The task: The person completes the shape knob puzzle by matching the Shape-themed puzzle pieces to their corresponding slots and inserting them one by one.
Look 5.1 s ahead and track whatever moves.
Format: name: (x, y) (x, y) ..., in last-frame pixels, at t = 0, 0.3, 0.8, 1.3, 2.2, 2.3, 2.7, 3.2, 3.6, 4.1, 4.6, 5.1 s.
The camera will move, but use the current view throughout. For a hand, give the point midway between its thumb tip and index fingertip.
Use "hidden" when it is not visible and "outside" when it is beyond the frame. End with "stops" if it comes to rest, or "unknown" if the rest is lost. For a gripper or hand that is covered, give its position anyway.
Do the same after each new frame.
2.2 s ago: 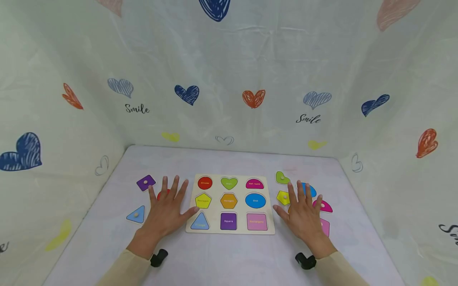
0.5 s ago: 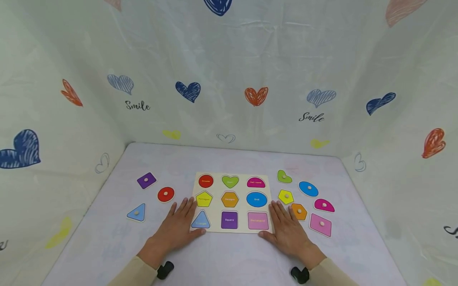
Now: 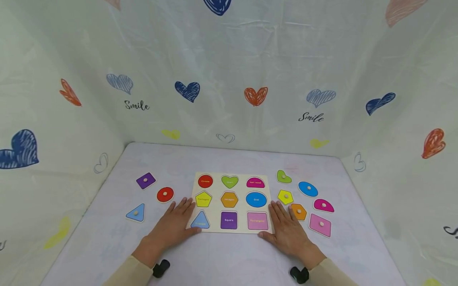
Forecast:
red circle puzzle piece: (165, 195) (165, 195) (165, 195) (166, 193) (185, 180) (189, 179) (203, 179) stops
left hand: (194, 219) (189, 217) (160, 194) (159, 194) (179, 180) (184, 179) (197, 179) (201, 179) stops

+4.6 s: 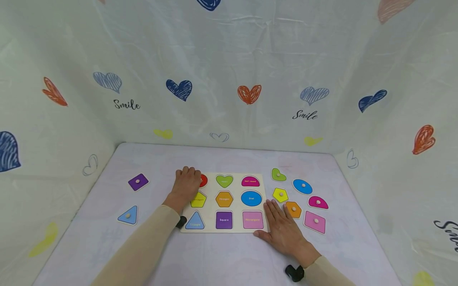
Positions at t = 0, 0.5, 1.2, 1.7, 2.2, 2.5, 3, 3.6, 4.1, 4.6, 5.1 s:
purple square puzzle piece: (138, 182) (138, 182) (138, 182) (138, 182) (138, 182) (138, 182) (138, 182) (140, 181) (140, 182) (143, 178) (150, 177)
left hand: (195, 181) (195, 180) (195, 181) (193, 179) (154, 173) (132, 177) (129, 182) (130, 182) (132, 182) (134, 180) (141, 180)

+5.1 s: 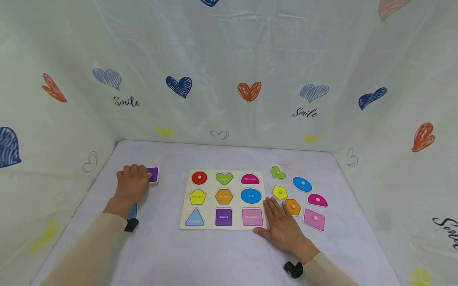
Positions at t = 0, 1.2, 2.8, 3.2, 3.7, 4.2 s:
purple square puzzle piece: (150, 175) (187, 184) (223, 215) stops
left hand: (141, 177) (180, 187) (220, 214) stops

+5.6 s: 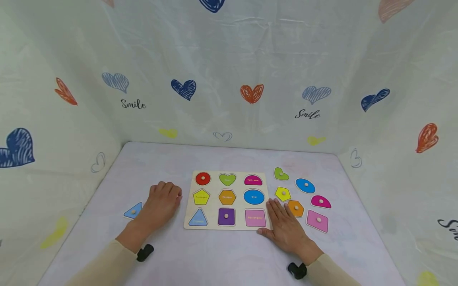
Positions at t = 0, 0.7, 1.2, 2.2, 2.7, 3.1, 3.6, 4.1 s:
light blue triangle puzzle piece: (135, 212) (135, 212) (135, 212) (145, 200) (157, 195) (168, 195) (185, 201) (196, 214)
left hand: (176, 200) (132, 210) (127, 214) (138, 201) (149, 198) (161, 198) (179, 204) (191, 214)

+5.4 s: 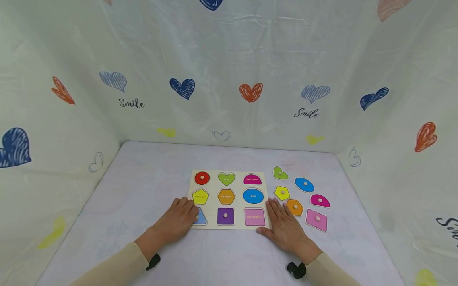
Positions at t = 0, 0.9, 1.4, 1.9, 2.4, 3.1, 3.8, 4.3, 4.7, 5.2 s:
green heart puzzle piece: (280, 173) (280, 173) (280, 173) (280, 173) (280, 173) (280, 173) (280, 172) (272, 168) (258, 167) (240, 170)

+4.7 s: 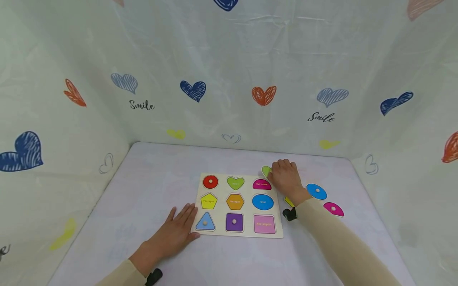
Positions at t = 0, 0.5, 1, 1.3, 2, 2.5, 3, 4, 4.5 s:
green heart puzzle piece: (269, 172) (250, 174) (236, 180) stops
right hand: (272, 174) (253, 176) (239, 180) (236, 182) (236, 182) (238, 182) (258, 178) (307, 189) (327, 193)

